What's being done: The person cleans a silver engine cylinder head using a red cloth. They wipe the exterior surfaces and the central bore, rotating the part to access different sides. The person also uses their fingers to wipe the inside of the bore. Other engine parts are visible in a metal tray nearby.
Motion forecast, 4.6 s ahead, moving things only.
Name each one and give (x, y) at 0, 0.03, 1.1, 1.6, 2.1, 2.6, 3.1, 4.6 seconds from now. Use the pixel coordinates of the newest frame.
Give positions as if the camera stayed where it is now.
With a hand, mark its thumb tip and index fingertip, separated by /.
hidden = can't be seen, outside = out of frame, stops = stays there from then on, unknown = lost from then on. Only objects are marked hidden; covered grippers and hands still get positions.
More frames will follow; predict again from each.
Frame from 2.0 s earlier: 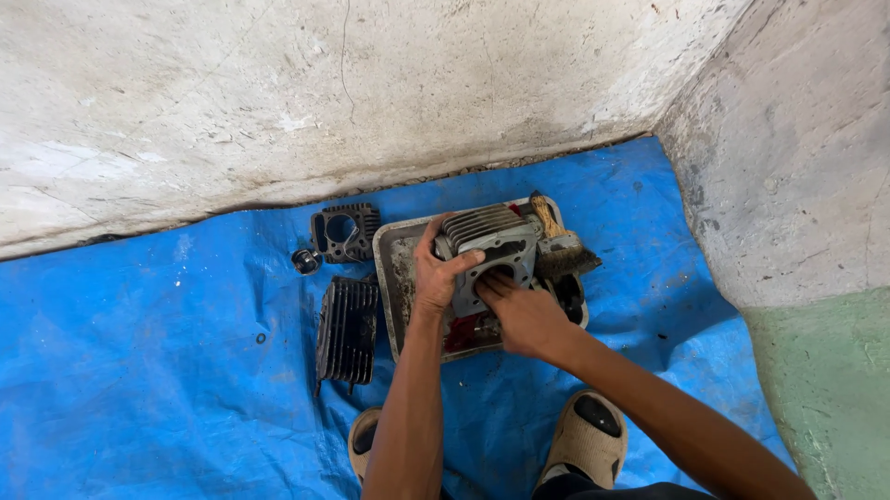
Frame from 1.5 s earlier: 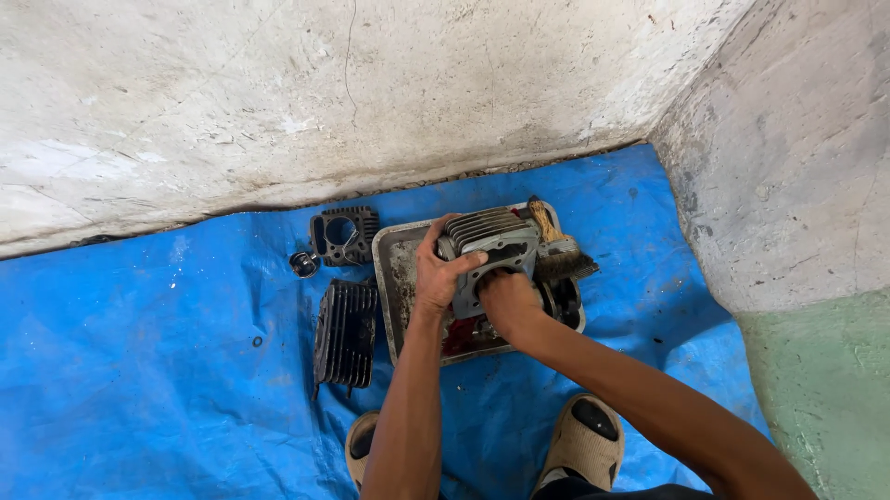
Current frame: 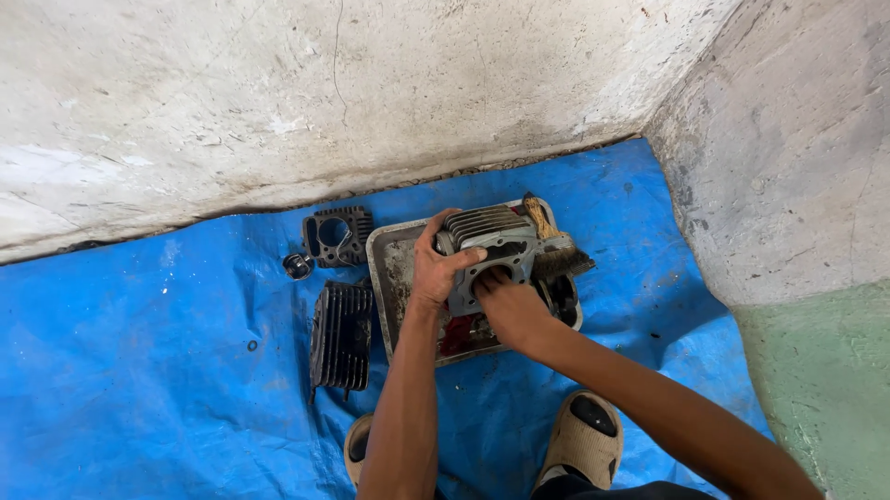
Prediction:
silver finned engine cylinder: (488, 256) (489, 256) (481, 261) (483, 256) (480, 248) (475, 235) (472, 239) (467, 246)
left hand: (480, 253)/(463, 211) (481, 253)/(462, 211) (466, 246)/(456, 208) (468, 244)/(453, 204) (464, 233)/(444, 201) (447, 228)/(425, 203) (447, 230)/(431, 203) (443, 229)/(423, 201)
right hand: (501, 312)/(490, 298) (501, 312)/(488, 296) (486, 330)/(472, 291) (479, 320)/(468, 281) (462, 309)/(455, 285) (465, 294)/(452, 251) (461, 271)/(459, 264) (479, 316)/(463, 273)

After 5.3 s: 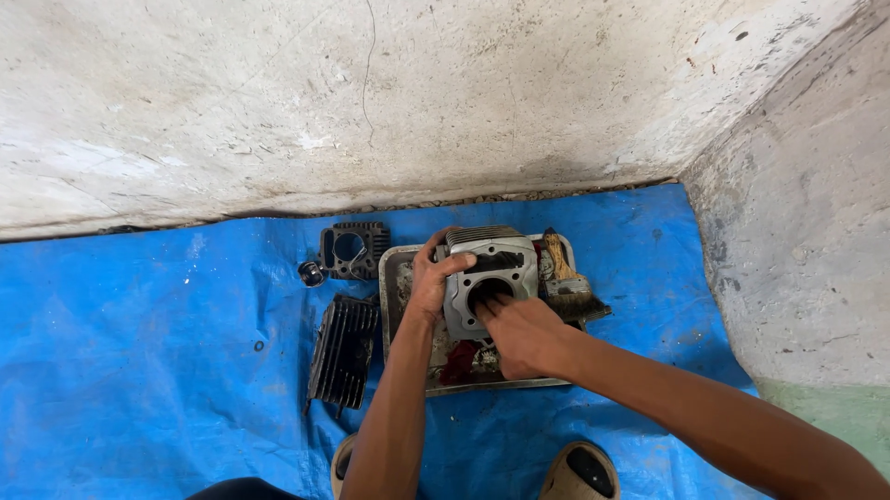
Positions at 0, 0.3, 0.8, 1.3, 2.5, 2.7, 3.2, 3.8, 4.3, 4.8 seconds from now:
silver finned engine cylinder: (488, 282) (489, 285) (499, 277) (504, 282) (500, 282) (496, 280) (498, 287) (506, 293) stops
left hand: (470, 259)/(460, 227) (473, 262)/(457, 232) (487, 287)/(466, 253) (511, 275)/(476, 239) (511, 278)/(480, 246) (502, 270)/(471, 243) (491, 260)/(464, 224) (480, 273)/(466, 255) stops
right hand: (505, 351)/(486, 312) (501, 340)/(490, 315) (485, 346)/(489, 311) (480, 353)/(484, 312) (498, 345)/(489, 316) (498, 358)/(485, 307) (505, 325)/(495, 307) (497, 357)/(495, 318) (516, 351)/(497, 318) (500, 346)/(494, 321)

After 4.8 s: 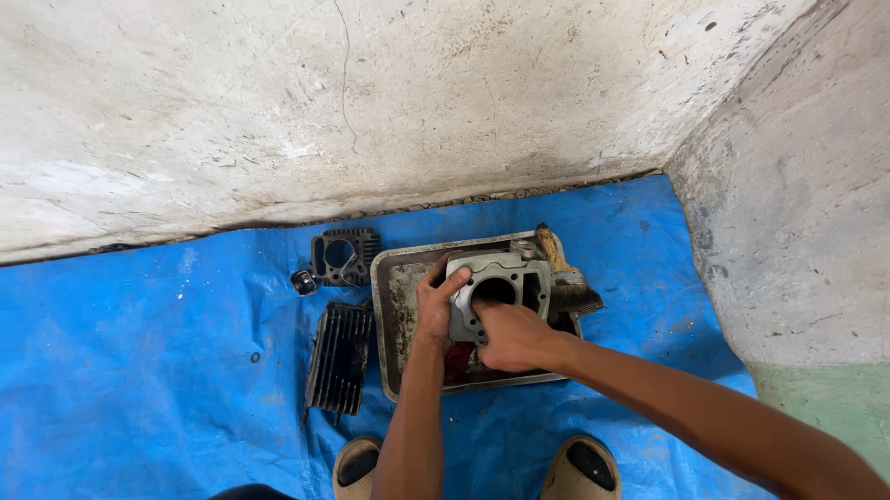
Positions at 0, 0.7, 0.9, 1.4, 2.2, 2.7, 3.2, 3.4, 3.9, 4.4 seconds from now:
right hand: (492, 346)/(486, 320) (479, 326)/(474, 301) (484, 306)/(483, 298) (477, 321)/(471, 287) (469, 326)/(465, 303) (471, 333)/(476, 291) (477, 331)/(480, 307) (485, 348)/(482, 310) (502, 348)/(493, 312) (510, 347)/(498, 313)

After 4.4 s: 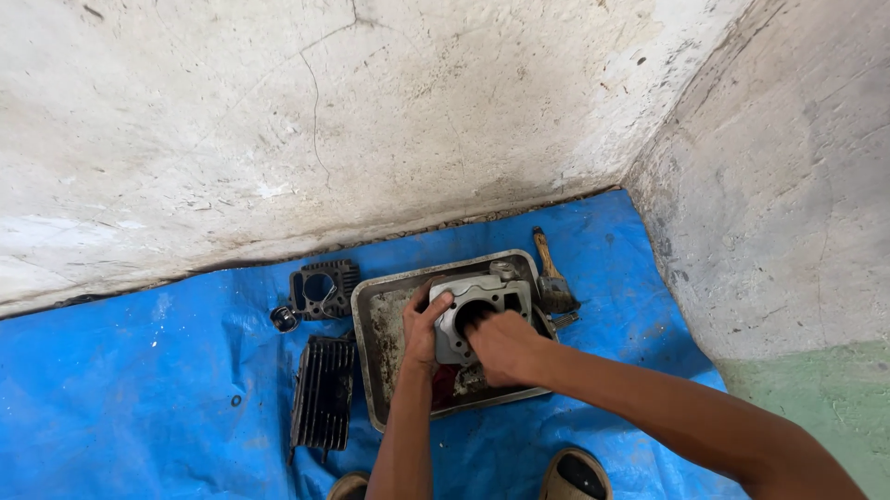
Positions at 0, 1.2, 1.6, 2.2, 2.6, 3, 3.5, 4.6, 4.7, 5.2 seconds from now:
right hand: (489, 369)/(475, 337) (509, 368)/(500, 351) (506, 361)/(501, 347) (512, 373)/(501, 350) (485, 372)/(471, 342) (469, 373)/(463, 337) (468, 379)/(454, 326) (460, 340)/(448, 311) (455, 347)/(443, 317) (458, 359)/(451, 318)

